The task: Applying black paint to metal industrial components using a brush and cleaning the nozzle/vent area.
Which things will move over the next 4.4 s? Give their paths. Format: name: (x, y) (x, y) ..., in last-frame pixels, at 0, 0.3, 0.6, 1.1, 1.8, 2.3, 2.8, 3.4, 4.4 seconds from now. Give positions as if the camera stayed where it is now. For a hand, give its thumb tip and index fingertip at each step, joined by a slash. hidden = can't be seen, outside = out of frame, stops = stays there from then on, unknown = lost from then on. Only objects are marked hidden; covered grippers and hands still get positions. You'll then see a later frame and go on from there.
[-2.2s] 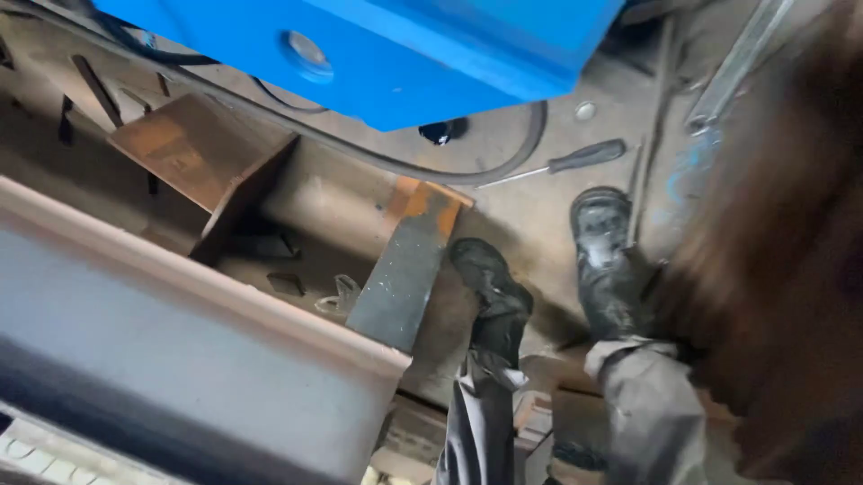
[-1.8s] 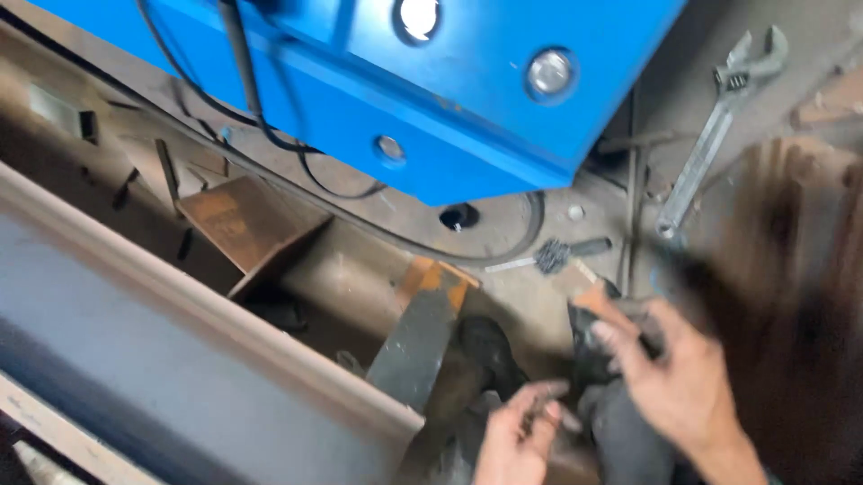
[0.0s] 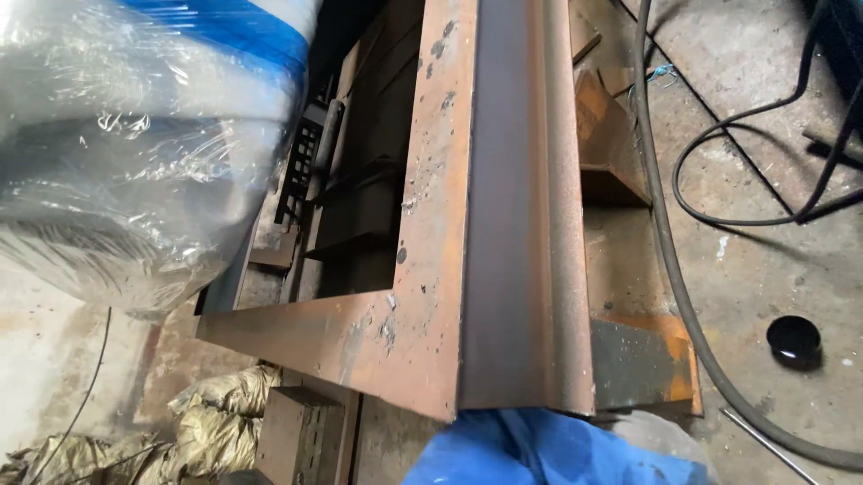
wooden-handled paint brush: hidden hidden outside (777, 480) outside outside outside outside outside

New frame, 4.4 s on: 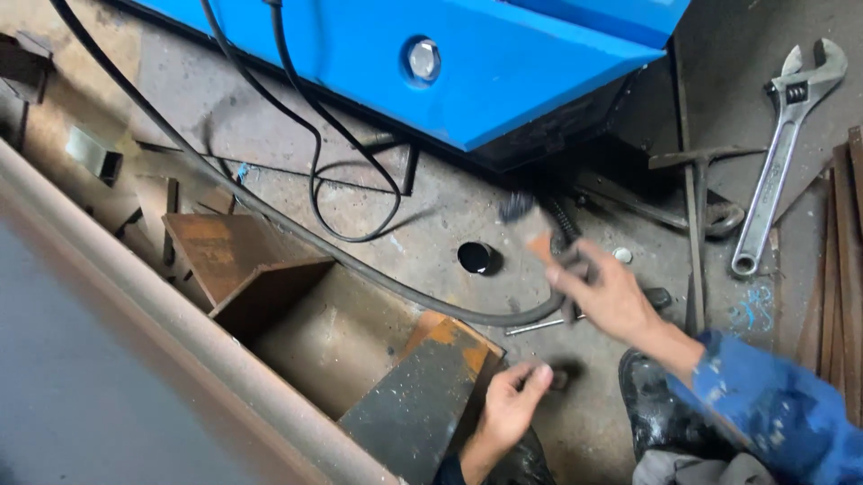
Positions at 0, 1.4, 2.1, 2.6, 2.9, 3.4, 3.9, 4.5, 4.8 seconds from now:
wooden-handled paint brush: (537, 234) (597, 154) (635, 144) (607, 152) (604, 128) (608, 139) (621, 161) (477, 245) (478, 236)
left hand: (541, 373)/(547, 363) (566, 425)/(549, 404) (567, 420)/(550, 400) (565, 417)/(548, 401) (565, 419)/(549, 401) (563, 415)/(547, 399) stops
right hand: (544, 285)/(548, 286) (589, 182)/(600, 187) (618, 180)/(629, 180) (592, 190)/(607, 183) (611, 162)/(620, 168) (617, 175)/(628, 181) (634, 196)/(645, 201) (480, 251)/(492, 245) (478, 238)/(491, 232)

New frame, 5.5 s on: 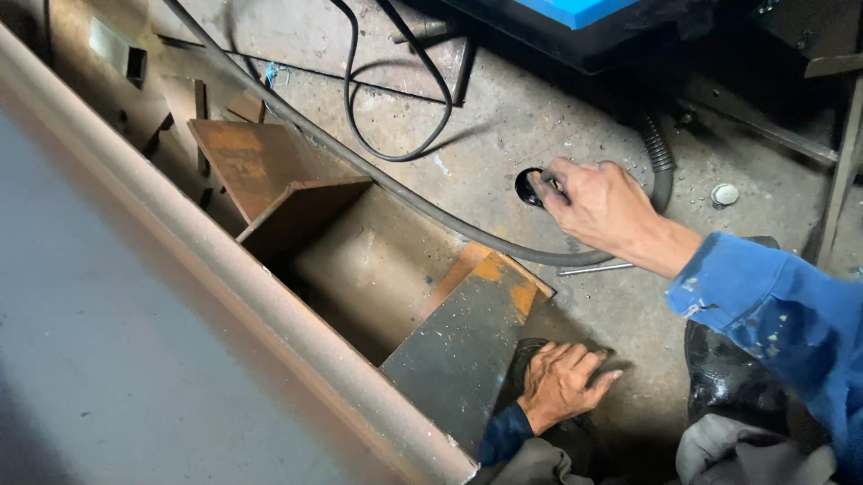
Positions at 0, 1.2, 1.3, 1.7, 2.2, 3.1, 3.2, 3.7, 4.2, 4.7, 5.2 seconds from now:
wooden-handled paint brush: (542, 185) (578, 189) (578, 192) (571, 192) (638, 133) outside (856, 16) outside (604, 97) (630, 104) (670, 97)
right hand: (541, 196)/(554, 184) (620, 187)/(607, 181) (622, 192)/(609, 184) (610, 202)/(604, 187) (666, 165)/(666, 145) (838, 37)/outside (862, 45)/outside outside (607, 146)/(611, 145) (629, 142)/(638, 140) (657, 143)/(660, 139)

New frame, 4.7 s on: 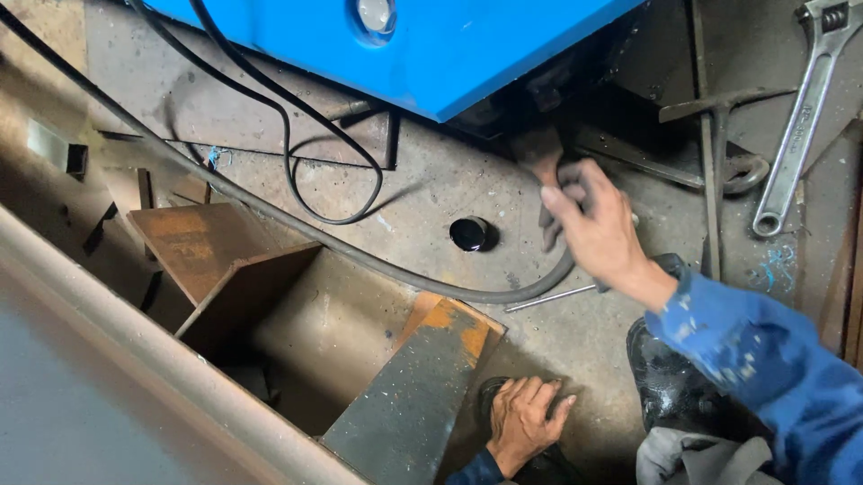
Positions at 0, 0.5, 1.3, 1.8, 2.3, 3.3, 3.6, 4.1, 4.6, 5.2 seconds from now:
wooden-handled paint brush: (541, 155) (575, 145) (603, 118) (615, 94) (633, 117) (596, 132) (550, 151) (521, 157) (481, 235) (480, 226)
right hand: (544, 190)/(554, 185) (570, 188)/(575, 182) (652, 133)/(656, 117) (643, 146)/(648, 122) (638, 141)/(646, 132) (599, 171)/(594, 166) (557, 183)/(574, 175) (516, 199)/(536, 193) (492, 246)/(507, 238) (475, 226)/(501, 228)

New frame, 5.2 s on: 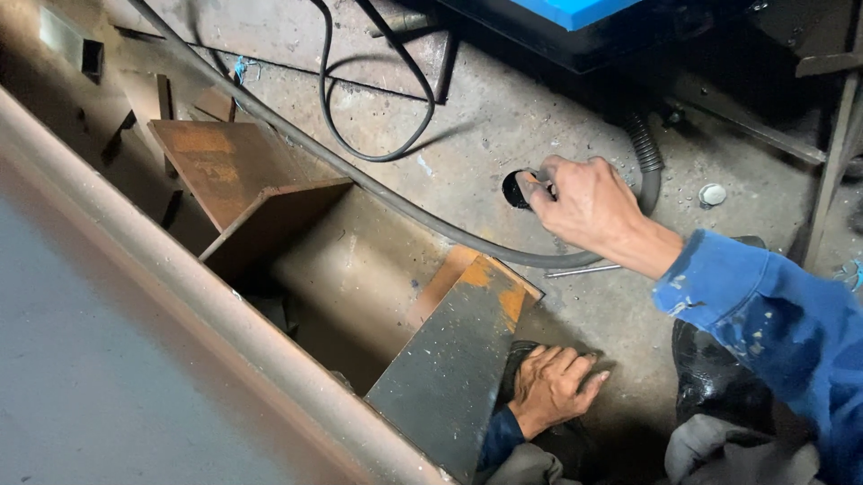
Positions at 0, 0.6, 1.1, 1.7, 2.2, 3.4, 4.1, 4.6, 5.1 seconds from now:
wooden-handled paint brush: (531, 185) (555, 189) (563, 193) (560, 197) (546, 202) (741, 71) (592, 111) (640, 113) (610, 114)
right hand: (527, 183)/(554, 189) (577, 184)/(575, 189) (596, 190)/(583, 183) (590, 196)/(573, 193) (579, 196)/(559, 207) (766, 74)/(774, 72) (613, 142)/(578, 141) (649, 141)/(631, 137) (593, 161)/(593, 151)

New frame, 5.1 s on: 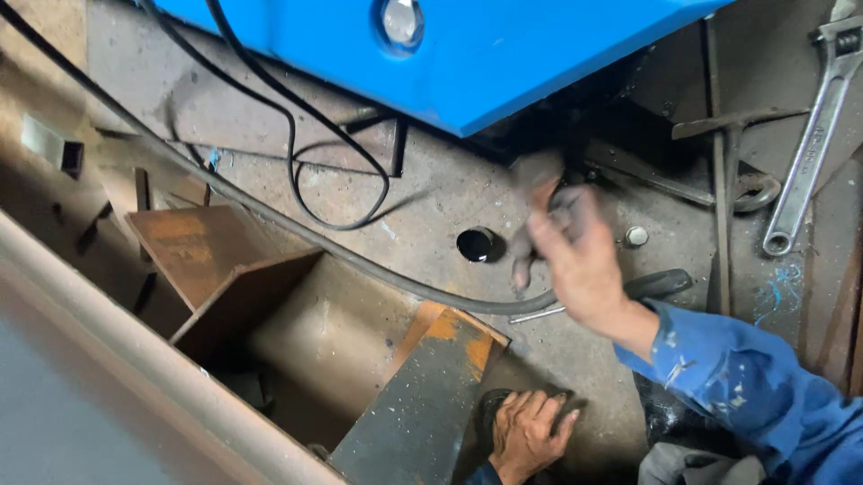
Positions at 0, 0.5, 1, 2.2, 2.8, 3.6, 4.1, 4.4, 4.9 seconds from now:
wooden-handled paint brush: (539, 179) (538, 157) (519, 150) (551, 178) (618, 149) (612, 170) (613, 162) (696, 117) (741, 104)
right hand: (529, 221)/(531, 210) (530, 198)/(539, 195) (517, 181)/(541, 181) (555, 193)/(572, 176) (639, 166)/(666, 173) (626, 188)/(634, 176) (631, 185)/(645, 167) (709, 145)/(740, 116) (741, 134)/(779, 108)

